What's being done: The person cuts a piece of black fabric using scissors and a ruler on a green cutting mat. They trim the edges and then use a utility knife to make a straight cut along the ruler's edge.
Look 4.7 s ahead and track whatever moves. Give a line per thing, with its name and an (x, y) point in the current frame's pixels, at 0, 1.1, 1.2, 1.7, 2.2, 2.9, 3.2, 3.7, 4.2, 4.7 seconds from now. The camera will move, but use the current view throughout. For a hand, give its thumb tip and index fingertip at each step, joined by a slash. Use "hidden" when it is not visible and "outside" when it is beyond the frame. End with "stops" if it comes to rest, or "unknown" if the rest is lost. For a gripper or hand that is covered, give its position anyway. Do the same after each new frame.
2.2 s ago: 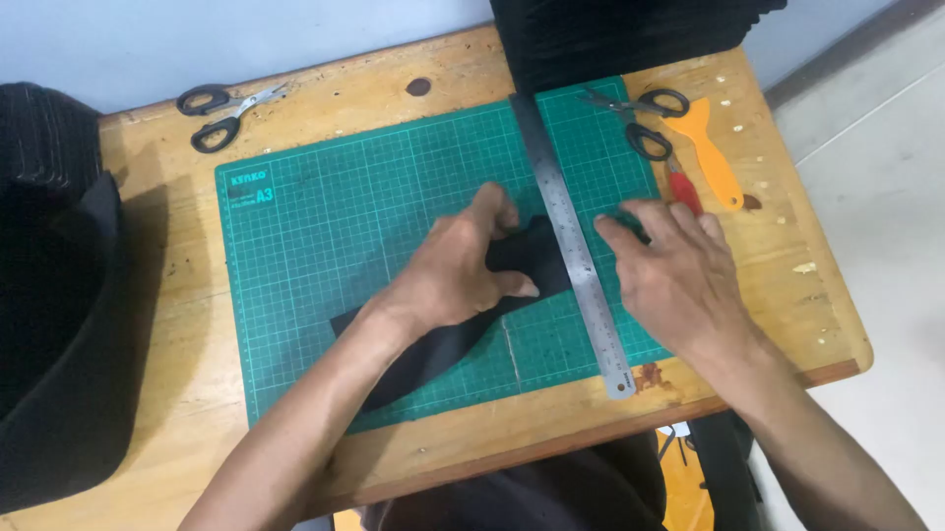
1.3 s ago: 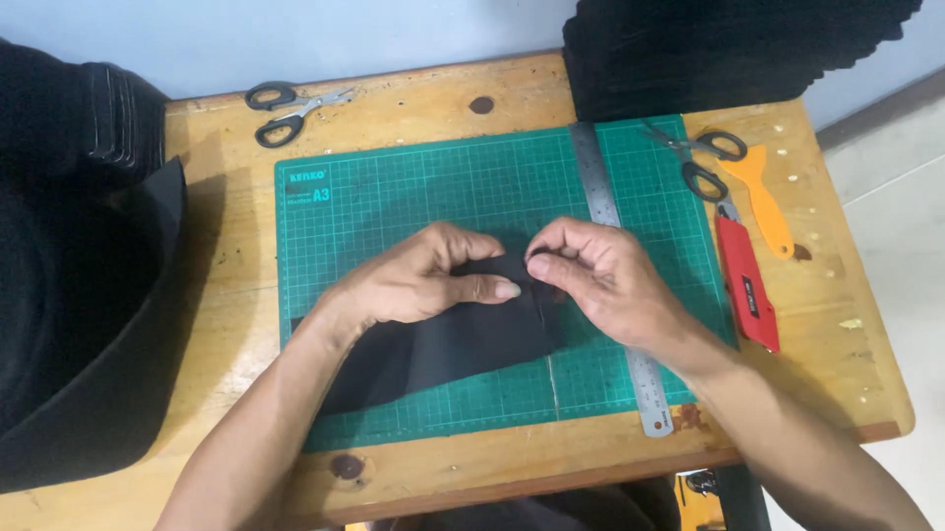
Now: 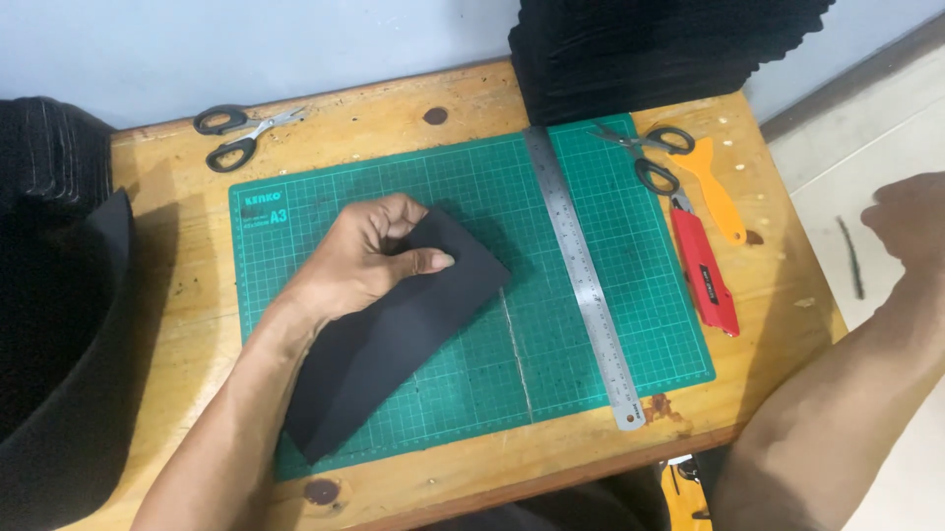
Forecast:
black rectangular fabric piece: (396, 336) (390, 316) (396, 317) (404, 289) (372, 246) (352, 219) (353, 203) stops
black-handled scissors: (641, 148) (640, 157) (619, 153) (530, 187) (499, 221) (471, 254) (466, 255) (465, 253) (470, 251) (471, 247)
left hand: (449, 260)/(432, 246) (436, 235)/(376, 206) (447, 240)/(375, 218) (490, 245)/(414, 190) (420, 220)/(422, 194) (408, 216)/(402, 202) (408, 215)/(401, 202) (406, 212)/(402, 198) (417, 217)/(411, 194) (426, 215)/(418, 183)
right hand: (867, 226)/(866, 224) (661, 181)/(683, 141) (598, 200)/(646, 154) (503, 235)/(541, 183) (490, 256)/(498, 245) (483, 291)/(494, 305) (478, 290)/(491, 309) (474, 289)/(487, 304) (478, 286)/(491, 303) (471, 279)/(492, 296)

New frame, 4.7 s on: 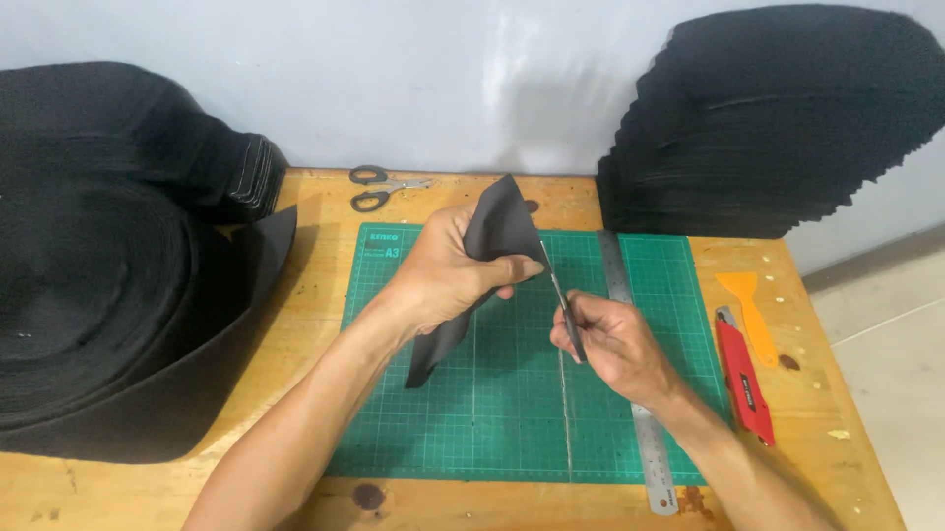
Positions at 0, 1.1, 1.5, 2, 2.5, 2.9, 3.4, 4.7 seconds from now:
black rectangular fabric piece: (490, 248) (512, 205) (516, 208) (521, 214) (526, 221) (531, 227) (515, 212) (505, 284)
black-handled scissors: (563, 301) (579, 273) (580, 274) (584, 276) (587, 275) (590, 268) (584, 278) (622, 259)
left hand: (538, 268)/(537, 244) (552, 217)/(545, 199) (556, 222)/(551, 205) (562, 231)/(557, 212) (567, 240)/(566, 215) (577, 248)/(575, 219) (554, 235)/(550, 213) (562, 235)/(551, 234)
right hand: (552, 329)/(564, 349) (571, 298)/(569, 315) (569, 297)/(572, 317) (574, 304)/(575, 322) (580, 300)/(577, 320) (576, 294)/(579, 319) (581, 307)/(576, 327) (627, 289)/(597, 296)

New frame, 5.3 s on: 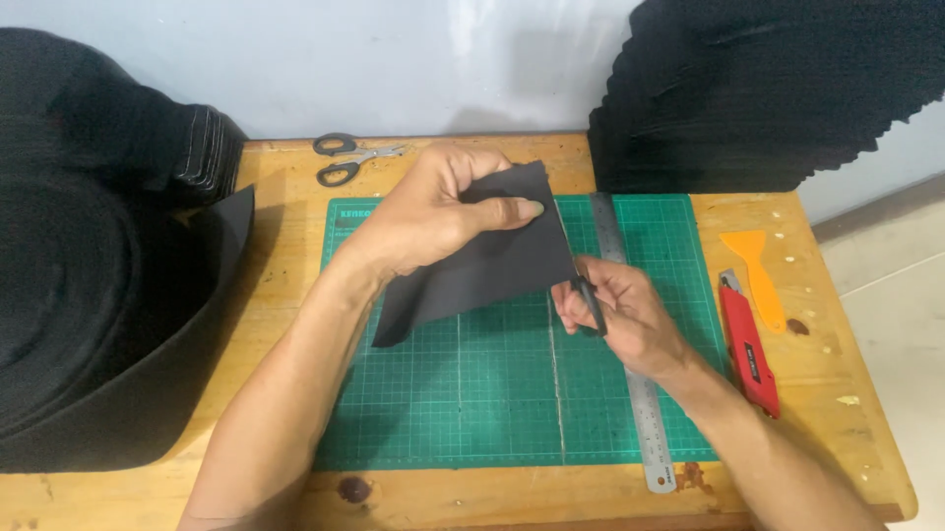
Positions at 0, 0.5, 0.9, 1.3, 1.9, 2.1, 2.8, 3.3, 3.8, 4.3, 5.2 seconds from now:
black rectangular fabric piece: (475, 265) (479, 266) (481, 277) (483, 277) (473, 271) (458, 256) (504, 283) (567, 284) (514, 287) (532, 330) (535, 353)
black-handled scissors: (576, 271) (583, 266) (582, 269) (585, 263) (605, 240) (672, 209) (614, 232) (624, 227) (584, 284) (614, 285) (662, 319)
left hand: (536, 208)/(529, 209) (540, 203)/(537, 214) (540, 216)/(538, 231) (533, 208)/(531, 230) (516, 198)/(523, 210) (491, 183)/(501, 171) (530, 195)/(536, 192) (493, 210)/(490, 196) (421, 257)/(415, 220) (422, 352)/(434, 325) (420, 392)/(432, 336)
right hand: (559, 297)/(560, 312) (575, 292)/(568, 310) (568, 300)/(571, 310) (581, 295)/(576, 310) (620, 271)/(582, 291) (689, 248)/(610, 246) (578, 268)/(612, 229) (598, 258)/(637, 223) (596, 321)/(599, 279) (617, 328)/(649, 275) (650, 355)/(691, 315)

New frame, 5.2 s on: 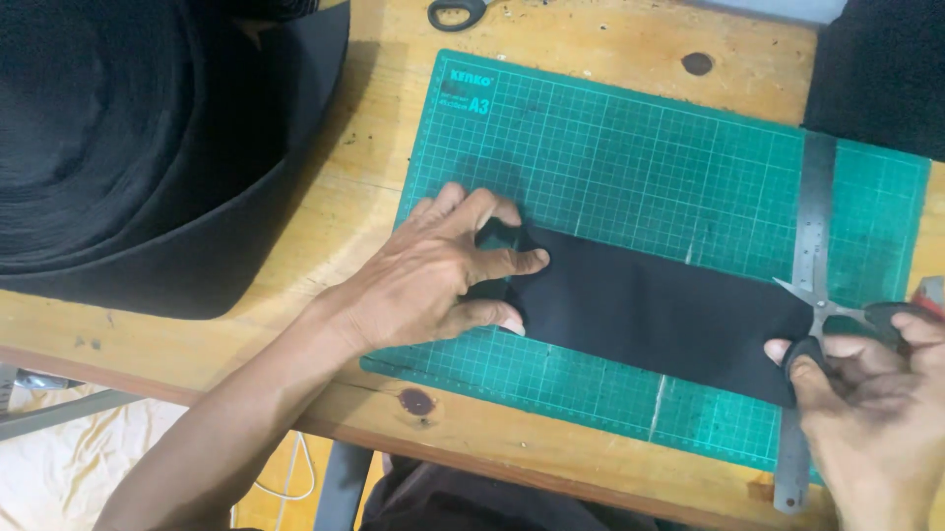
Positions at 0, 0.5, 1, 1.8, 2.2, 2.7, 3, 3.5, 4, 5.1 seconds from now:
black rectangular fabric piece: (657, 314) (661, 316) (661, 319) (662, 319) (666, 318) (660, 315) (660, 310) (640, 300) (649, 305) (638, 294)
black-handled scissors: (827, 313) (845, 314) (857, 321) (857, 325) (863, 323) (853, 320) (849, 315) (818, 299) (814, 308) (615, 293)
left hand: (520, 329)/(543, 264) (506, 323)/(524, 256) (500, 319)/(521, 256) (489, 310)/(513, 259) (492, 314)/(509, 260) (506, 322)/(512, 256) (507, 316)/(513, 252) (508, 312)/(522, 248) (510, 321)/(522, 255) (506, 323)/(517, 260)
right hand: (786, 348)/(876, 321) (790, 347)/(807, 350) (798, 352)/(826, 357) (803, 356)/(836, 363) (804, 355)/(837, 358) (803, 346)/(834, 356) (814, 355)/(848, 355) (785, 340)/(869, 316) (789, 351)/(874, 326) (633, 329)/(670, 279)

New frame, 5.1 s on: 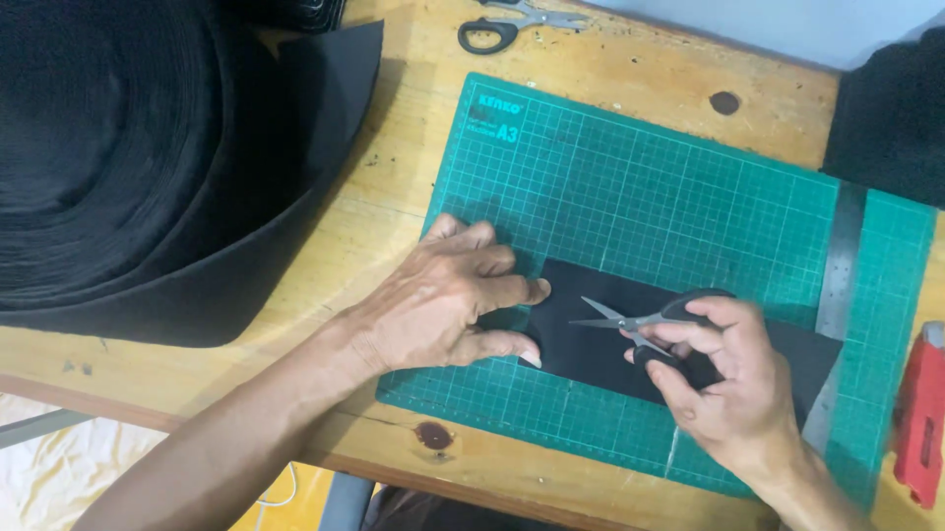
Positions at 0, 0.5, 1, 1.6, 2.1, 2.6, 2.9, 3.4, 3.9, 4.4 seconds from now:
black-handled scissors: (632, 326) (636, 330) (596, 343) (730, 347) (783, 356) (794, 358) (799, 361) (792, 363) (798, 363) (610, 356)
right hand: (649, 363)/(689, 315) (647, 364)/(692, 316) (620, 376)/(641, 326) (725, 393)/(790, 337) (773, 402)/(841, 358) (793, 400)/(860, 356) (788, 397)/(856, 360) (782, 399)/(846, 363) (797, 406)/(852, 366) (637, 374)/(654, 344)

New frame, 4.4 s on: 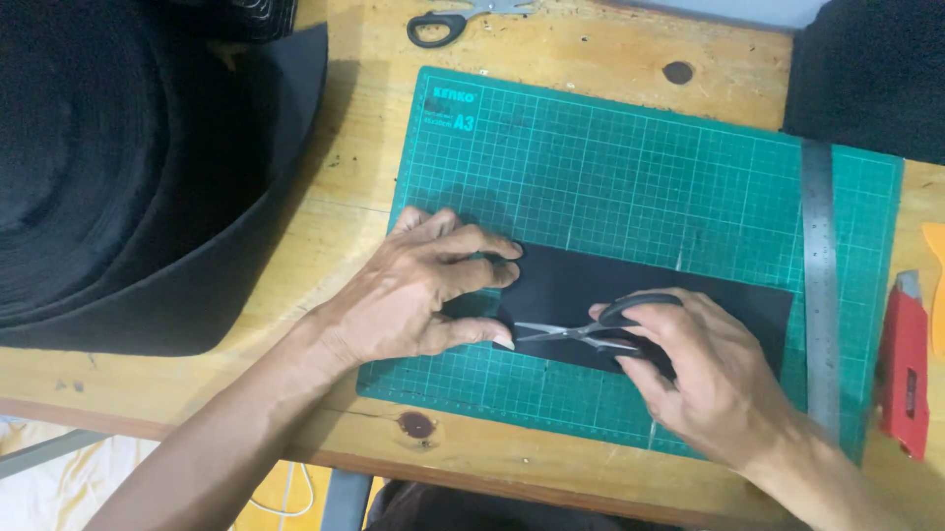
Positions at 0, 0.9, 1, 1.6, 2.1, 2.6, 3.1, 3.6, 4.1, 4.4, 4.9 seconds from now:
black rectangular fabric piece: (642, 313) (646, 322) (643, 322) (640, 320) (645, 322) (645, 322) (633, 307) (655, 311) (652, 317) stops
black-handled scissors: (582, 333) (743, 327) (745, 331) (774, 339) (794, 346) (802, 347) (771, 332) (769, 326) (750, 322) (814, 385) (797, 447)
steel ruler: (821, 310) (815, 318) (823, 306) (823, 306) (823, 306) (823, 306) (823, 306) (823, 306) (825, 333) (848, 336) (848, 336)
left hand: (509, 341)/(511, 283) (510, 345)/(514, 283) (510, 344)/(514, 284) (503, 341)/(508, 278) (487, 336)/(502, 278) (494, 337)/(503, 270) (500, 329)/(506, 269) (642, 342)/(649, 305) (709, 364)/(722, 331) (723, 361)/(719, 335) (759, 372)/(713, 346)
right hand: (610, 350)/(621, 317) (748, 361)/(803, 320) (755, 366)/(804, 322) (782, 375)/(833, 333) (793, 367)/(821, 344) (797, 371)/(855, 330) (770, 365)/(823, 333) (779, 364)/(813, 327) (756, 369)/(791, 321) (816, 439)/(890, 409) (806, 495)/(855, 483)

